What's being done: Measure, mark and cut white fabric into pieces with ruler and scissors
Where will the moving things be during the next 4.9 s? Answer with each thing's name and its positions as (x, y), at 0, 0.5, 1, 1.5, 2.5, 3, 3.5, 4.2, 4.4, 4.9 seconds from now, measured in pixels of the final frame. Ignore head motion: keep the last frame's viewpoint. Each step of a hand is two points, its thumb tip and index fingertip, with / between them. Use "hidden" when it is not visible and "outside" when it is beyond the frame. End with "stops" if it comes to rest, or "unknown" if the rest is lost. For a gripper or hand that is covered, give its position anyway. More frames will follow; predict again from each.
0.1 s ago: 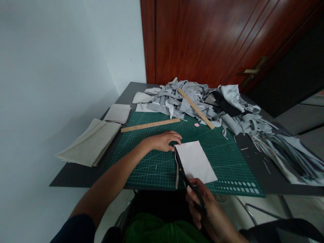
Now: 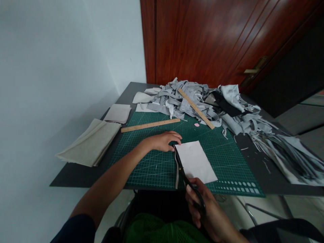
black tailor's scissors: (186, 180) (185, 180) (186, 180) (185, 179) (195, 188) (193, 169) (199, 126) (198, 131) stops
thin white fabric strip: (177, 170) (177, 170) (177, 170) (177, 170) (177, 170) (172, 153) (171, 150) (177, 149) (181, 145) (193, 141)
left hand: (173, 151)/(181, 148) (173, 148)/(180, 147) (172, 146)/(179, 146) (172, 146)/(178, 147) (173, 149)/(179, 146) (169, 141)/(171, 138) (169, 145)/(166, 138) (172, 138)/(170, 141) (176, 135)/(174, 136) (189, 140)/(186, 141)
right hand: (187, 184)/(186, 183) (187, 185)/(184, 184) (186, 186)/(184, 183) (186, 186)/(184, 183) (202, 205)/(197, 197) (195, 170)/(195, 172) (197, 136)/(200, 130) (207, 140)/(201, 135) (208, 141)/(202, 137) (194, 145)/(189, 137)

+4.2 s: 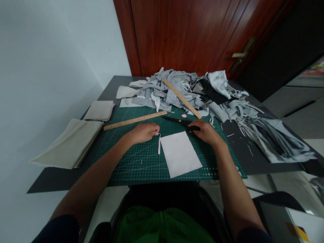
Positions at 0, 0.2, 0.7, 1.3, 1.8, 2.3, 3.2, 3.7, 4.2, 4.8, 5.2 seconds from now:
black tailor's scissors: (184, 123) (185, 124) (183, 123) (183, 123) (182, 122) (183, 122) (182, 122) (181, 123) (178, 124) (178, 190) (186, 197)
white fabric square: (180, 153) (180, 153) (180, 153) (178, 151) (160, 138) (160, 137) (160, 138) (160, 138) (158, 139) (154, 143) (155, 146)
thin white fabric strip: (159, 143) (162, 139) (171, 134) hidden hidden hidden hidden hidden hidden hidden hidden
left hand: (157, 133)/(155, 135) (160, 128)/(158, 131) (172, 133)/(170, 134) (171, 158)/(174, 145) (165, 142)/(168, 128) (166, 149)/(170, 132) (169, 151)/(175, 135) (168, 147)/(175, 137) (164, 151)/(172, 140) (159, 149)/(167, 139) (161, 153)/(169, 142)
right hand: (193, 130)/(187, 127) (193, 132)/(188, 128) (176, 137)/(172, 130) (231, 112)/(232, 117) (190, 129)/(184, 120) (192, 134)/(183, 124) (187, 133)/(184, 125) (186, 131)/(188, 125) (184, 134)/(186, 129) (195, 201)/(183, 194) (195, 217)/(188, 204)

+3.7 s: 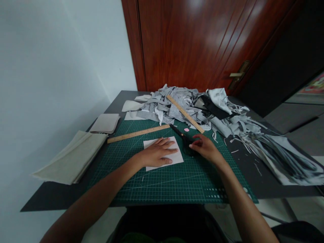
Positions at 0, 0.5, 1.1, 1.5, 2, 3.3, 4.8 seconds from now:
black tailor's scissors: (185, 138) (182, 139) (184, 215) (192, 225) (185, 217) (183, 215) (183, 214)
white fabric square: (163, 153) (161, 154) (156, 158) (158, 162) (158, 164) stops
left hand: (171, 163)/(178, 152) (167, 167)/(176, 155) (162, 165)/(171, 154) (164, 169)/(173, 158) (166, 174)/(173, 159) (167, 176)/(174, 158) (167, 178)/(175, 159)
right hand: (190, 146)/(191, 139) (188, 149)/(189, 144) (202, 230)/(188, 220) outside/(194, 233) (195, 241)/(187, 226) (188, 235)/(187, 218) (191, 233)/(186, 226)

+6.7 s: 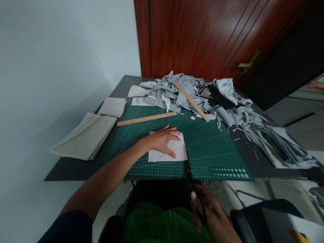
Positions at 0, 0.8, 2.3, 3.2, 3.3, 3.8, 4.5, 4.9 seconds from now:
black tailor's scissors: (191, 178) (190, 172) (189, 167) (189, 166) (189, 166) (188, 163) stops
right hand: (193, 192)/(189, 189) (193, 182)/(189, 187) (191, 174)/(189, 178) (190, 177)/(187, 181) (190, 177)/(187, 181) (190, 169)/(189, 175) (188, 166)/(186, 172) (188, 166)/(188, 172)

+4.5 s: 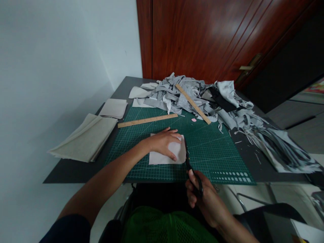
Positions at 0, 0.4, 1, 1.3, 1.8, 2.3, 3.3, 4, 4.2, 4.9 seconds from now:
black tailor's scissors: (189, 165) (189, 165) (189, 165) (189, 165) (188, 165) (193, 163) (229, 155) (190, 122) (194, 124) (197, 124)
white fabric square: (168, 149) (168, 149) (168, 149) (168, 149) (168, 149) (167, 149) (166, 148) (166, 140) (166, 139) (169, 134)
left hand: (174, 162)/(182, 145) (175, 161)/(182, 146) (174, 161)/(182, 146) (175, 161)/(181, 146) (175, 161)/(182, 146) (173, 161)/(180, 145) (169, 144)/(167, 137) (164, 127)/(166, 122) (165, 125)/(166, 127) (166, 123)/(167, 121)
right hand: (189, 170)/(187, 176) (190, 170)/(190, 176) (189, 172)/(189, 176) (188, 172)/(188, 175) (189, 172)/(189, 176) (198, 167)/(196, 173) (224, 158)/(225, 159) (195, 130)/(191, 122) (200, 133)/(195, 128) (179, 129)/(180, 133)

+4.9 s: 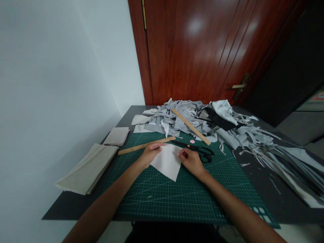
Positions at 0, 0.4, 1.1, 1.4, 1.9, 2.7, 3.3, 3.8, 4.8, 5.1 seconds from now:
white fabric square: (168, 160) (168, 160) (165, 155) (168, 156) (174, 152) (175, 158) (171, 160) (171, 159) (173, 159) (172, 164)
left hand: (164, 148)/(165, 146) (163, 152)/(163, 143) (162, 144)/(159, 135) (162, 145)/(159, 135) (164, 145)/(153, 130) (164, 151)/(165, 149) (165, 148)/(163, 149) (165, 150)/(163, 150) (167, 153)/(165, 150) (169, 152)/(169, 153)
right hand: (177, 154)/(179, 157) (176, 157)/(179, 154) (174, 154)/(176, 148) (175, 156)/(172, 155) (181, 154)/(179, 153) (188, 155)/(183, 158) (185, 159)/(178, 159) (185, 154)/(182, 158) (180, 153)/(180, 148) (179, 156)/(178, 152)

